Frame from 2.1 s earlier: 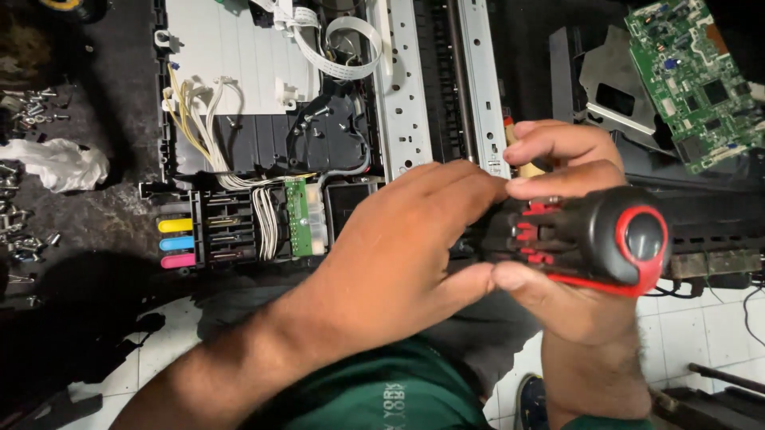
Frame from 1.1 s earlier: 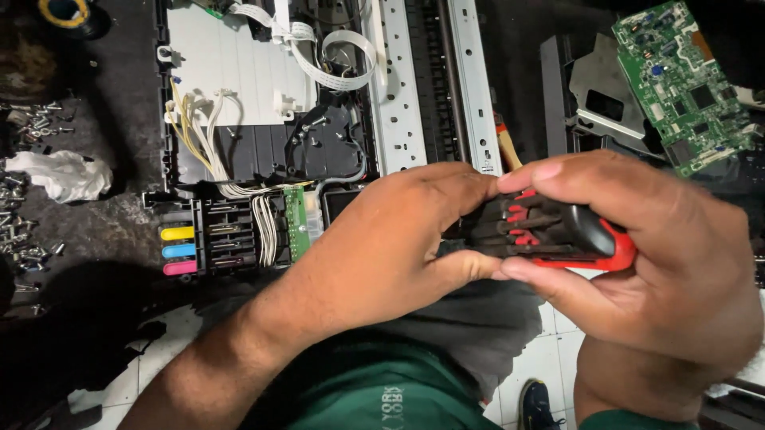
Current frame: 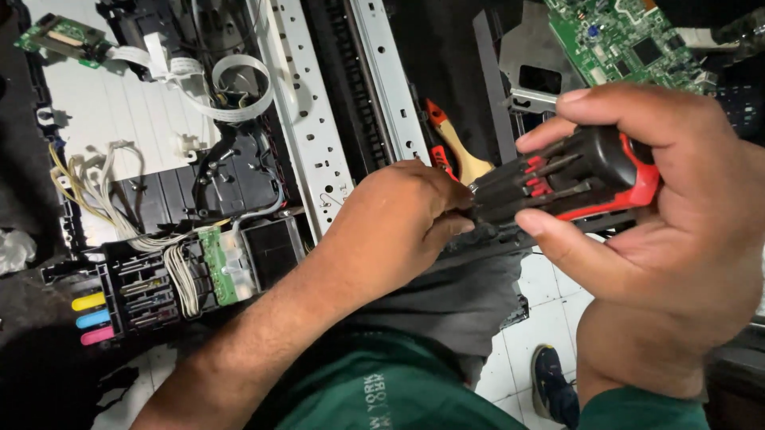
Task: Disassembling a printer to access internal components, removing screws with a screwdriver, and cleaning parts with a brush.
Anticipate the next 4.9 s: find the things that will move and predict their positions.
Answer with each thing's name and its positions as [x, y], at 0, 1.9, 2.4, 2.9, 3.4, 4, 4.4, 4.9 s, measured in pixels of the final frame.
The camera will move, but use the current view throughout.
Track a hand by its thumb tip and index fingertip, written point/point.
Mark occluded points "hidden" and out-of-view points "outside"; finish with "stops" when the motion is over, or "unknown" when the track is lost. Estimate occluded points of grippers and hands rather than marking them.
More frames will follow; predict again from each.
black and red multi-bit screwdriver: [556, 182] [543, 222] [543, 212] [546, 204] [550, 205] [633, 339] [502, 324] [514, 334]
left hand: [472, 227]/[472, 206] [509, 255]/[513, 215] [524, 243]/[533, 226] [523, 246]/[514, 236] [517, 245]/[507, 236] [560, 342]/[563, 286] [459, 314]/[459, 305] [469, 344]/[449, 335]

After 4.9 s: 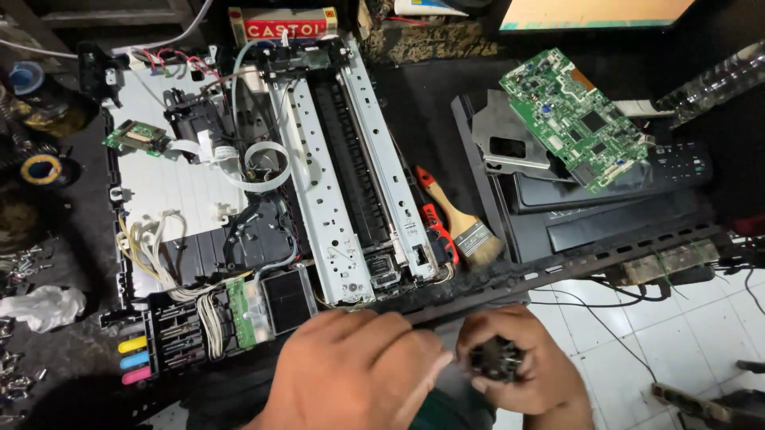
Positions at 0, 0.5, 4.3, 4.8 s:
black and red multi-bit screwdriver: [496, 358] [495, 273] hidden hidden
long red-handled screwdriver: [430, 215] [430, 215] [151, 252] [124, 250]
left hand: [449, 358]/[434, 353] [404, 419]/outside unknown
right hand: [471, 379]/[467, 356] [475, 258]/[468, 258] [131, 294]/[122, 276] [68, 239]/[66, 247]

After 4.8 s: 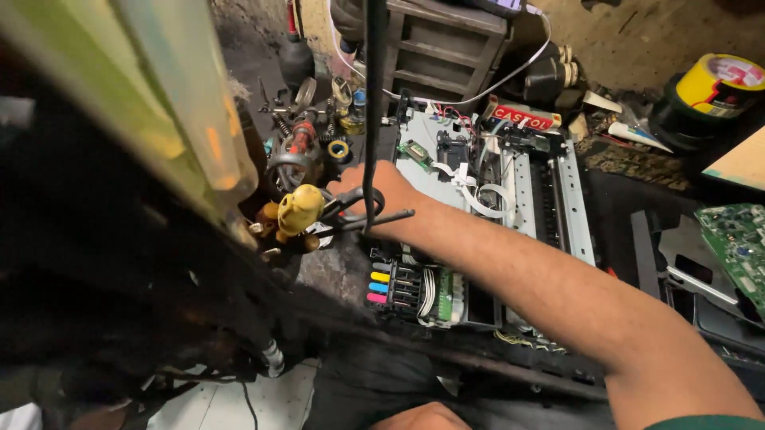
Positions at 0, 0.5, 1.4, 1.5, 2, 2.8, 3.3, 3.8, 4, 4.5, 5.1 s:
black and red multi-bit screwdriver: hidden hidden [628, 423] [692, 427] [689, 404] [647, 340] [612, 327] [623, 335] [617, 313] [632, 300] [640, 300]
long red-handled screwdriver: [412, 220] [376, 217] stops
right hand: [351, 198]/[350, 202] [466, 262]/[448, 216] outside/[601, 384] outside/[678, 386] [716, 395]/[688, 386] [634, 332]/[629, 330] [601, 321]/[617, 284] [596, 375]/[615, 322] [616, 369]/[610, 315] [622, 328]/[642, 303] [634, 315]/[660, 310]

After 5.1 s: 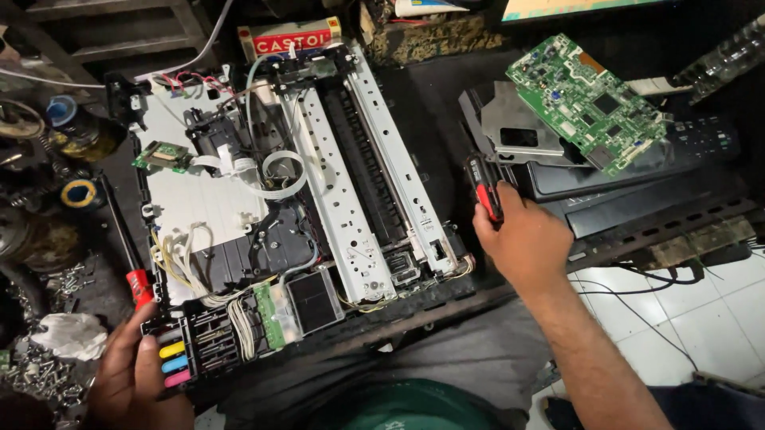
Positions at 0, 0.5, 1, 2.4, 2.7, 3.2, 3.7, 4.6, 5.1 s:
black and red multi-bit screwdriver: [483, 189] [478, 178] [476, 181] [476, 181] [476, 181] [476, 181] [474, 170] [547, 166] outside
opened printer chassis: [283, 201] [283, 201] [283, 201] [310, 252] [282, 264] [284, 248] [292, 249] [290, 257] [290, 257]
left hand: [147, 344]/[149, 306] [149, 347]/[148, 308] [184, 356]/[167, 320] [212, 373]/[204, 326] [198, 377]/[183, 339] [170, 367]/[187, 328] [191, 385]/[174, 338] [163, 421]/[130, 383] outside
right hand: [483, 207]/[502, 191] [471, 201]/[492, 176] [458, 306]/[486, 247] [455, 374]/[465, 302] [438, 388]/[459, 312] [524, 323]/[512, 308] [475, 217]/[470, 168] [583, 216]/[571, 153] outside

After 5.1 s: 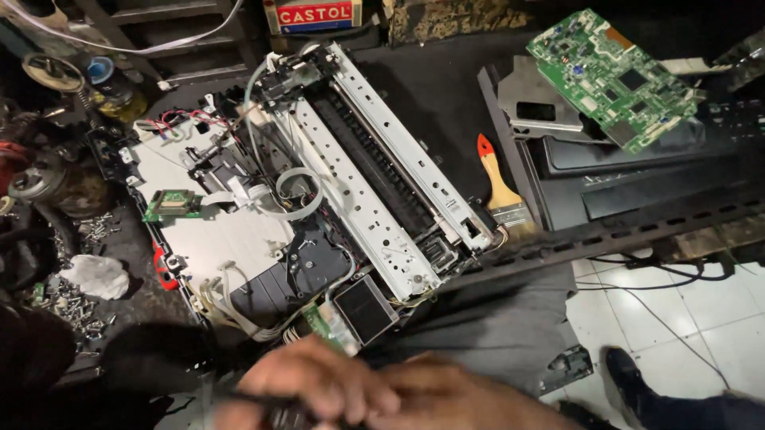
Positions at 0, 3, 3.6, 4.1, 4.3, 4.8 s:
black and red multi-bit screwdriver: [305, 414] hidden hidden [276, 407] [276, 403] [216, 389]
opened printer chassis: [296, 215] [296, 215] [296, 215] [307, 225] [302, 230] [293, 236]
wooden paintbrush with red tip: [502, 193] [497, 170] [530, 225] [477, 326] [471, 326] [461, 321]
right hand: outside/[364, 423] [487, 216]/[507, 197] [524, 253]/[535, 226] [469, 350]/[491, 318] [461, 340]/[457, 318] [447, 343]/[458, 298]

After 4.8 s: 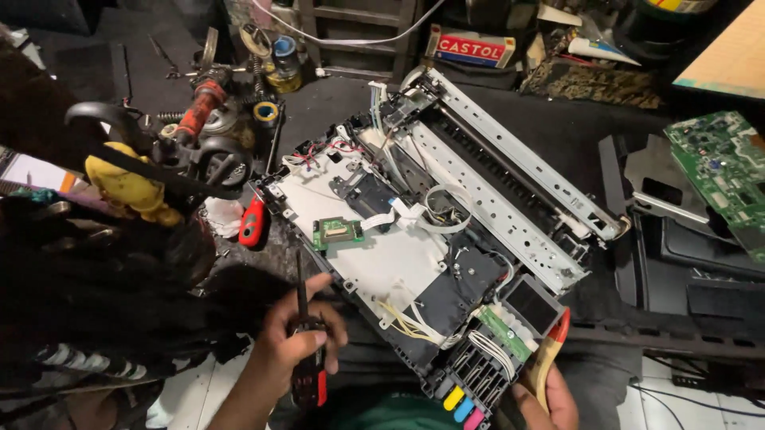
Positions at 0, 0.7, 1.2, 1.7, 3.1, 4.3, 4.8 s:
black and red multi-bit screwdriver: [307, 349] [298, 324] [306, 355] [299, 339] [298, 351] [286, 367] [426, 311]
opened printer chassis: [433, 233] [417, 230] [411, 237] [411, 230] [417, 233] stops
wooden paintbrush with red tip: [544, 368] [525, 370] [540, 350] [544, 349] [596, 288] [580, 276] [580, 276]
small white plastic clip: [440, 266] [440, 266] [440, 266] [440, 266] [440, 266] [421, 254] [472, 292]
left hand: [323, 337]/[330, 276] [317, 283]/[314, 281] [304, 327]/[309, 308] [302, 319]/[321, 319] [306, 327]/[301, 315] [312, 358]/[311, 359] [450, 324]/[462, 300]
right hand: [514, 386]/[531, 346] [497, 372]/[529, 333] [518, 368]/[529, 319] [510, 366]/[524, 321] [579, 296]/[598, 304] [423, 276]/[427, 266] [468, 305]/[480, 303]

